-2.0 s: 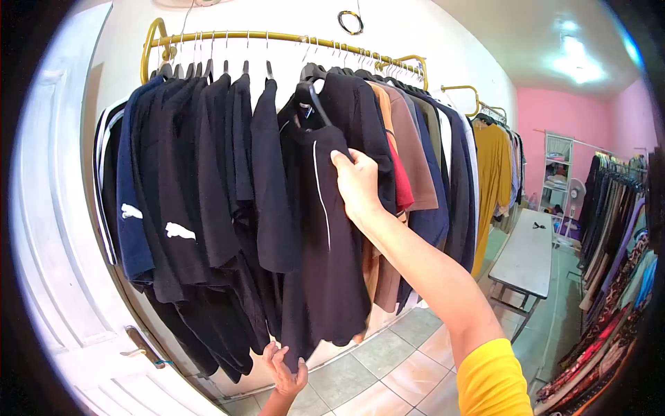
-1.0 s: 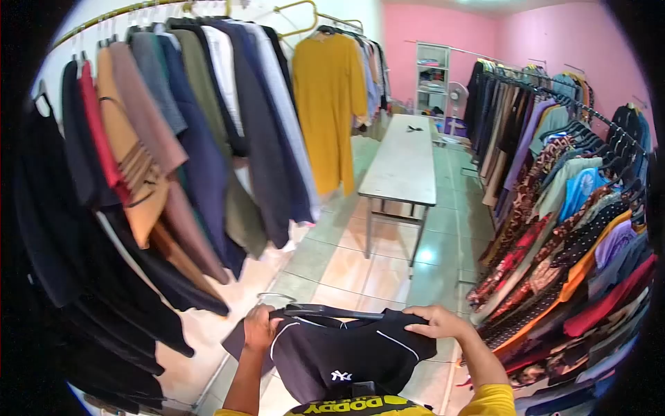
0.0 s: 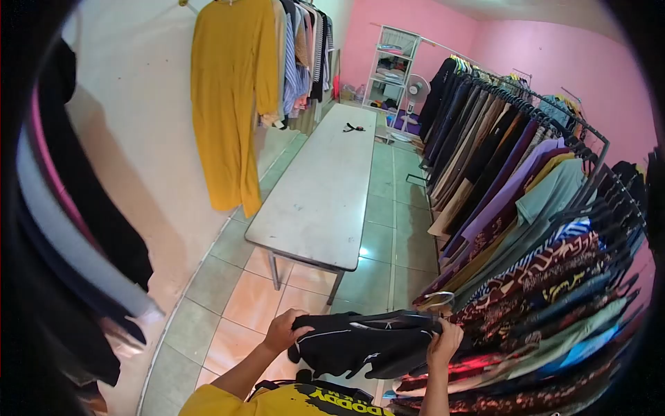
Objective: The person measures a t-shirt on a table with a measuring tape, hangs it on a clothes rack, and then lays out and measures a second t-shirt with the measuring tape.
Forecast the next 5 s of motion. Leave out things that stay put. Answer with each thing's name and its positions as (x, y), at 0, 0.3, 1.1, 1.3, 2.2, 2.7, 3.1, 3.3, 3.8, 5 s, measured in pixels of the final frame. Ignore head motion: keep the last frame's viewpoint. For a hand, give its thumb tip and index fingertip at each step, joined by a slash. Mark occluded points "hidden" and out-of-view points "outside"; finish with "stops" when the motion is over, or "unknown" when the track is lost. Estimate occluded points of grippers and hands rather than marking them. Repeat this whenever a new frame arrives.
black NY t-shirt on a hanger: (366, 345) (391, 294) (397, 198) (396, 176) (381, 147) (348, 147) (330, 171) (335, 163) (337, 157) (333, 168)
left hand: (313, 329)/(305, 316) (348, 272)/(342, 259) (345, 212)/(344, 206) (339, 187)/(338, 188) (361, 169)/(358, 172) (344, 174)/(341, 180) (315, 188)/(310, 188) (339, 165)/(328, 160) (346, 167)/(336, 164) (345, 168)/(335, 164)
right hand: (433, 330)/(439, 320) (456, 271)/(462, 266) (446, 167)/(447, 163) (438, 146)/(440, 143) (398, 115)/(398, 113) (341, 111)/(341, 109) (308, 139)/(308, 136) (317, 136)/(315, 131) (353, 129)/(349, 125) (346, 126)/(345, 122)

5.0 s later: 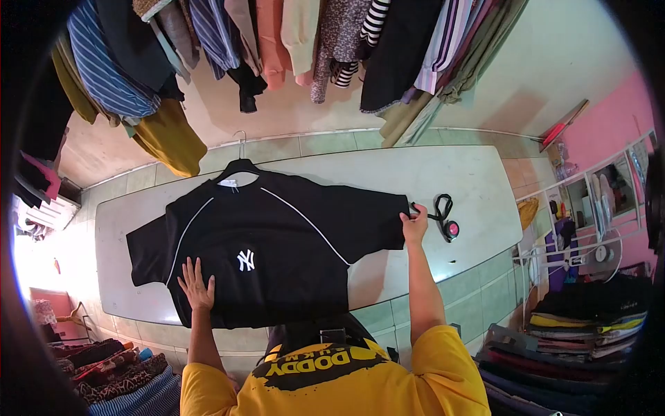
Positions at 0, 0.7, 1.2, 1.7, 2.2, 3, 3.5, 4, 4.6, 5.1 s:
left hand: (211, 279)/(196, 259) (179, 280)/(163, 269) (178, 233)/(169, 216) (187, 319)/(183, 317) (171, 316)/(171, 314) (210, 265)/(192, 244) (217, 236)/(197, 217) (225, 273)/(211, 251) unknown
right hand: (401, 214)/(415, 205) (331, 273)/(343, 249) (295, 229)/(299, 207) (343, 308)/(350, 303) (361, 304)/(362, 303) (312, 246)/(326, 226) (300, 208)/(310, 187) (362, 284)/(378, 278) (352, 310)/(363, 305) (367, 293)/(378, 280)

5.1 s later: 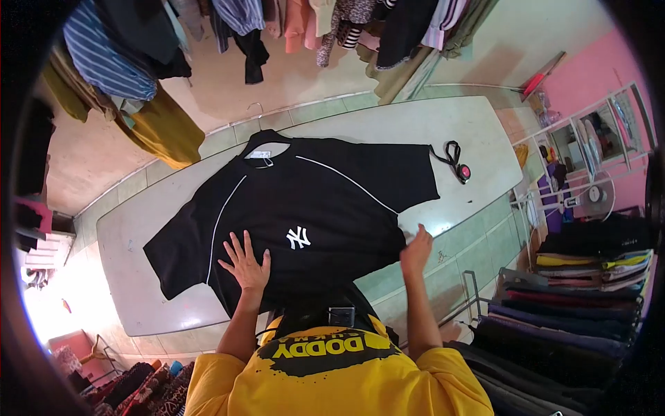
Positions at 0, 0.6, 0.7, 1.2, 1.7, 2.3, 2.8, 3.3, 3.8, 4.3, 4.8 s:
retractable measuring tape with black strap: (463, 172) (463, 172) (463, 172) (460, 171) (553, 198) (420, 205) (322, 202) (388, 160) (424, 148) (442, 151) (442, 151)
left hand: (265, 253)/(244, 232) (247, 276)/(223, 259) (247, 275)/(224, 259) (248, 278)/(223, 258) (222, 263)/(203, 252) (173, 252)/(154, 250) (322, 206)/(324, 204) (293, 146)/(275, 143) stops
right hand: (411, 240)/(419, 225) (375, 220)/(382, 201) (404, 203)/(405, 193) (455, 174)/(461, 165) (560, 194)/(558, 186) (410, 205)/(414, 201) (316, 203)/(325, 196) (380, 159)/(385, 159) (419, 150)/(419, 147) (434, 153)/(436, 151) (434, 152)/(436, 150)

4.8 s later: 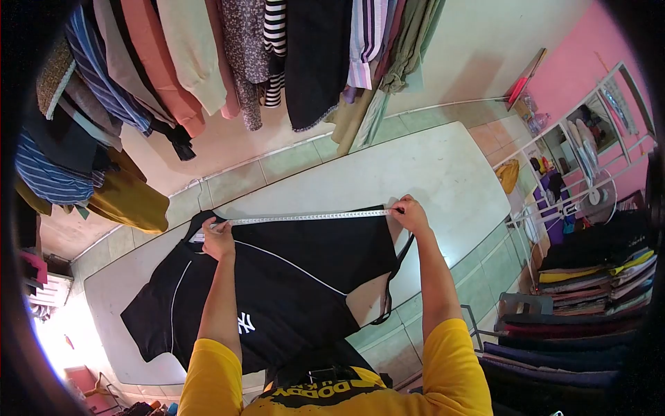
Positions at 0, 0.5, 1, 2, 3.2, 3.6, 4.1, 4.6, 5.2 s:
retractable measuring tape with black strap: (398, 211) (372, 243) (344, 296) (359, 304) (387, 284) (395, 276) (407, 287) stops
left hand: (229, 223)/(213, 219) (274, 240)/(273, 238) (312, 281)/(312, 281) (229, 220)/(226, 220) (380, 262)/(379, 260) (381, 208)/(378, 207) (379, 204)/(375, 203) stops
right hand: (391, 211)/(394, 208) (360, 246)/(375, 227) (339, 297)/(341, 284) (358, 304)/(355, 298) (383, 285)/(387, 268) unknown

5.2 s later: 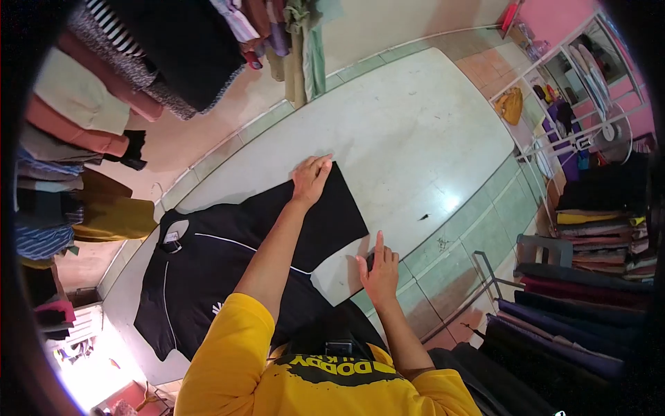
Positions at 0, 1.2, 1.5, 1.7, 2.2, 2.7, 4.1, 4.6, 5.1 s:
retractable measuring tape with black strap: (370, 261) (314, 248) (296, 296) (293, 306) (206, 340) (244, 311) (318, 271) (360, 307) (353, 318)
right hand: (360, 258)/(382, 234) (308, 249)/(302, 225) (291, 295)/(289, 276) (281, 304)/(290, 290) (201, 349)/(202, 338) (239, 314)/(241, 309) (309, 279)/(314, 263) (350, 304)/(357, 292) (344, 311)/(351, 314)

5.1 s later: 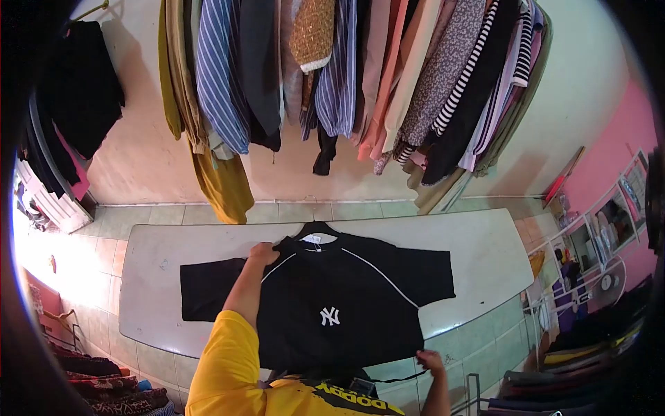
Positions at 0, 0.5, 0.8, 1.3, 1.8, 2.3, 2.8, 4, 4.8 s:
black NY t-shirt on a hanger: (330, 302) (334, 293) (307, 290) (309, 290) (311, 289) (310, 288) stops
retractable measuring tape with black strap: (420, 359) (409, 255) (372, 309) (477, 317) (441, 342) (438, 360) (436, 353) (371, 321) (439, 307)
left hand: (279, 253)/(270, 240) (229, 309)/(227, 311) (198, 325)/(198, 329) (201, 331)/(195, 328) (195, 330)/(183, 325) (198, 339)/(185, 324) (202, 343)/(187, 335) (185, 320)/(185, 323) (184, 316)/(182, 319)
right hand: (417, 351)/(417, 357) (399, 249)/(414, 238) (364, 310)/(372, 294) (469, 320)/(474, 319) (438, 343)/(435, 335) (439, 363)/(436, 347) (431, 352)/(434, 335) (364, 322)/(366, 318) (434, 307)/(438, 303)

